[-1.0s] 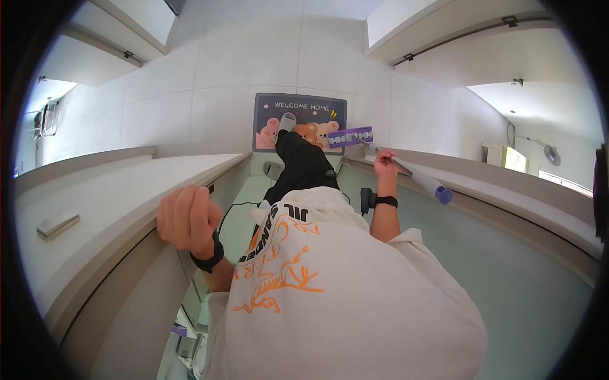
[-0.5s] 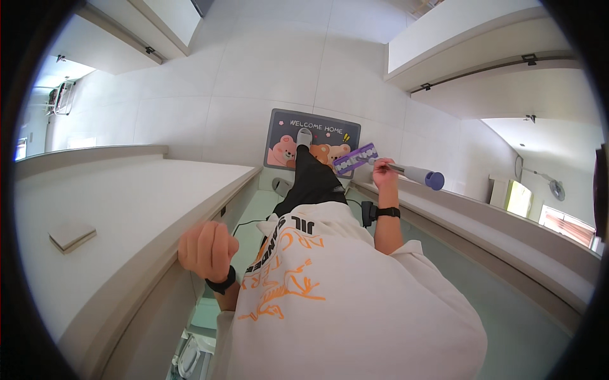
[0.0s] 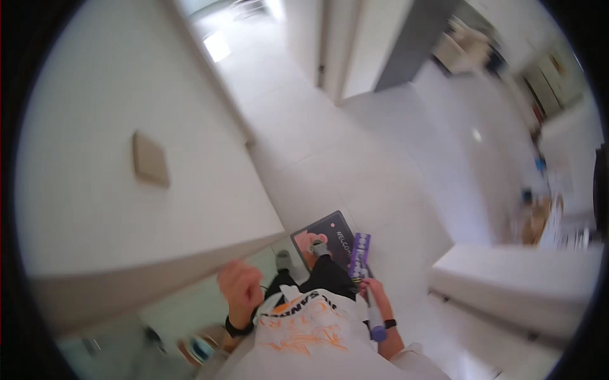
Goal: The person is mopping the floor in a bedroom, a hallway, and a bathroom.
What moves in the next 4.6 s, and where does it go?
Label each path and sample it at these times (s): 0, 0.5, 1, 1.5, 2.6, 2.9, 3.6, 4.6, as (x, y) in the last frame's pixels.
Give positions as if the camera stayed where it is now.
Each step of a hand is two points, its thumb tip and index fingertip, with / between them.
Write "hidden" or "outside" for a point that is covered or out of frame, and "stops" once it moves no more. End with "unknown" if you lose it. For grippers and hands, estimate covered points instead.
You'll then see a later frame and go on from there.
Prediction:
purple flat mop: (366, 281) (354, 250) (330, 275) (323, 292) (292, 324) (311, 325) (311, 328) (305, 317)
left hand: (257, 274)/(261, 275) (312, 298)/(308, 292) (318, 338)/(311, 333) (324, 336)/(314, 328) (347, 352)/(334, 348) (362, 352)/(347, 348) (349, 344)/(341, 344) (348, 330)/(337, 324)
right hand: (365, 279)/(366, 283) (363, 250)/(364, 251) (338, 278)/(336, 277) (326, 292)/(327, 290) (294, 302)/(295, 300) (316, 303)/(316, 301) (313, 312)/(315, 312) (314, 307)/(317, 307)

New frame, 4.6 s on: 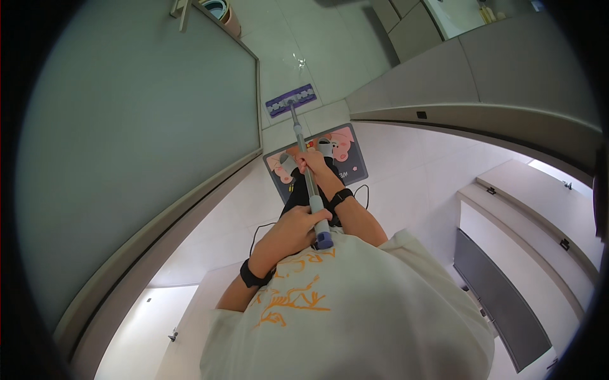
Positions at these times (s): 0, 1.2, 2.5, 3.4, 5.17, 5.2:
purple flat mop: (304, 154) (285, 115) outside outside outside outside
left hand: (314, 227)/(327, 215) (297, 175)/(305, 169) (277, 2)/outside outside stops
right hand: (300, 156)/(301, 160) (283, 119)/(287, 120) (275, 13)/(278, 15) outside outside outside

